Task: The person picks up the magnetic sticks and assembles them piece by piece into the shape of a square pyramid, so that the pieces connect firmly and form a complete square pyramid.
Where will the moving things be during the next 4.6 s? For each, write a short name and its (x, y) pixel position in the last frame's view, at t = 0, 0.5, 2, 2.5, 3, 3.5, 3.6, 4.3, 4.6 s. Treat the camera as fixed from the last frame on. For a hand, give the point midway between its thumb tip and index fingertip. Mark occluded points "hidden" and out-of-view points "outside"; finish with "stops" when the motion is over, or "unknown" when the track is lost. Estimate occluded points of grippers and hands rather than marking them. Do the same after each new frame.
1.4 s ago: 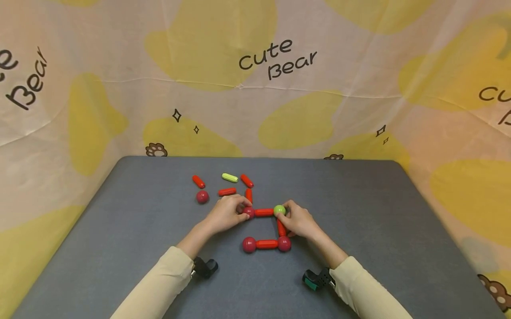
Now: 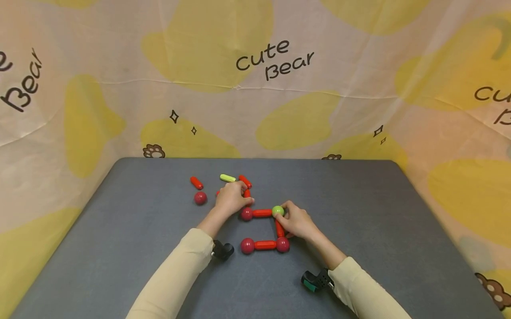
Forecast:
red magnetic stick: (248, 197) (246, 196) (237, 216) (241, 229) (244, 229) (246, 228) stops
left hand: (247, 195) (244, 196) (235, 213) (238, 226) (240, 225) (242, 223) stops

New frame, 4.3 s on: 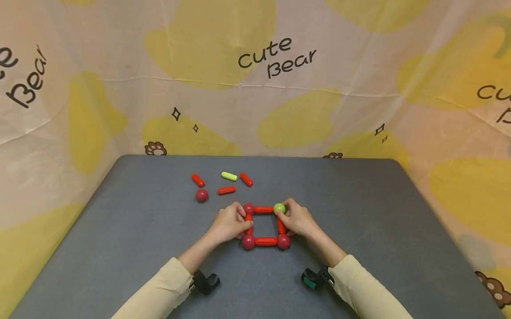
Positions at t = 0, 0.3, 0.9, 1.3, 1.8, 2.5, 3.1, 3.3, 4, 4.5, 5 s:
magnetic stick-and-ball frame: (265, 226) (266, 223) (266, 215) stops
red magnetic stick: (249, 225) (249, 222) (250, 214) stops
red magnetic stick: (227, 191) (227, 191) (227, 191) (227, 191) (227, 191) (230, 189) (233, 191) (235, 191) (243, 199) (250, 214) (251, 219)
left hand: (245, 221) (246, 218) (247, 210) (243, 203) (235, 184) (232, 189) (233, 190) (235, 188) (242, 202) (250, 217) (251, 221)

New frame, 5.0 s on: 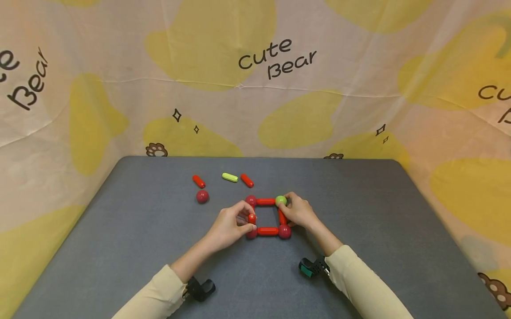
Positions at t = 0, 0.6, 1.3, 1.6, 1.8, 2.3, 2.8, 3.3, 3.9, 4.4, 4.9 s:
red magnetic ball: (252, 201) (252, 201) (251, 201) (249, 201) (247, 204) (244, 211) (243, 220) stops
red magnetic stick: (251, 215) (251, 215) (251, 213) (251, 214) (252, 218) (255, 223) (258, 229) stops
red magnetic stick: (252, 220) (251, 221) (251, 221) (255, 222) (259, 223) (268, 226) (273, 228) stops
left hand: (251, 222) (243, 219) (250, 200) (248, 201) (246, 203) (243, 213) (242, 221) (241, 212) (246, 182) (248, 179) (251, 186)

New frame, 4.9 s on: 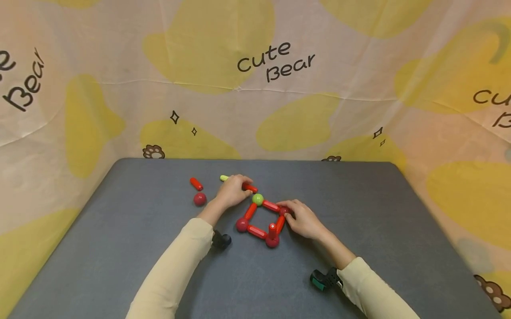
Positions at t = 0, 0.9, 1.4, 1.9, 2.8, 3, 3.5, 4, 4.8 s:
red magnetic ball: (242, 226) (242, 226) (242, 226) (242, 226) (242, 226) (243, 226) (243, 226) (245, 229) (257, 239)
red magnetic stick: (256, 232) (256, 232) (256, 232) (256, 232) (256, 232) (256, 232) (258, 232) (260, 231) (272, 228)
red magnetic stick: (272, 230) (272, 230) (272, 230) (272, 230) (272, 230) (272, 230) (272, 230) (276, 227) (284, 213)
red magnetic stick: (250, 188) (247, 190) (246, 190) (242, 201) (242, 215) (242, 216) (242, 216) (244, 219) (257, 229)
left hand: (249, 188) (245, 192) (243, 192) (240, 204) (241, 218) (240, 219) (239, 222) (242, 226) (251, 236)
right hand: (278, 210) (278, 210) (278, 210) (278, 210) (278, 210) (281, 209) (284, 226) (276, 227) (280, 218)

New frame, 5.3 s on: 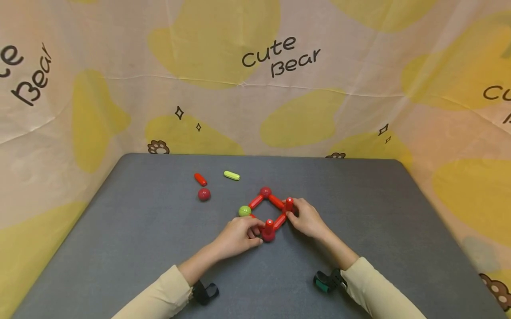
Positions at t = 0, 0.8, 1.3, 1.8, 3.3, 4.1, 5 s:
light green magnetic stick: (232, 175) (232, 175) (232, 175) (235, 176) (243, 181) (244, 192) (244, 203)
left hand: (260, 235) (244, 197) (240, 172) (239, 171) (243, 181) (244, 195) (243, 208)

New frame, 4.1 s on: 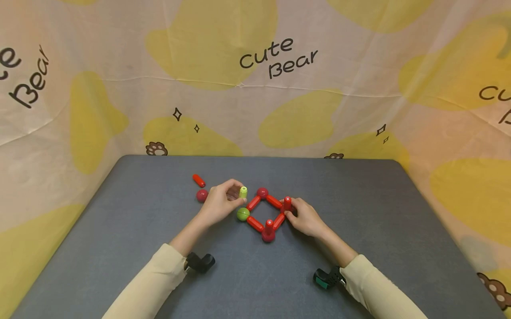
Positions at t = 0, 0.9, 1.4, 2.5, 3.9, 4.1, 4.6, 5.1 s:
red magnetic ball: (268, 237) (268, 237) (272, 236) (286, 224) (288, 218) (289, 214) stops
red magnetic stick: (279, 222) (279, 222) (280, 219) (280, 209) (280, 205) (279, 203) stops
red magnetic stick: (287, 203) (287, 203) (286, 200) (277, 188) (273, 186) (270, 185) (265, 188) (265, 187)
red magnetic stick: (269, 227) (269, 227) (272, 226) (289, 215) (291, 210) (291, 206) stops
light green magnetic stick: (243, 193) (243, 204) (242, 208) (253, 221) (259, 223) (263, 225) (270, 227) (270, 227)
left hand: (242, 196) (242, 209) (242, 218) (249, 229) (246, 202) (245, 206) (243, 214) (230, 190)
right hand: (280, 209) (280, 209) (280, 206) (277, 193) (284, 215) (284, 212) stops

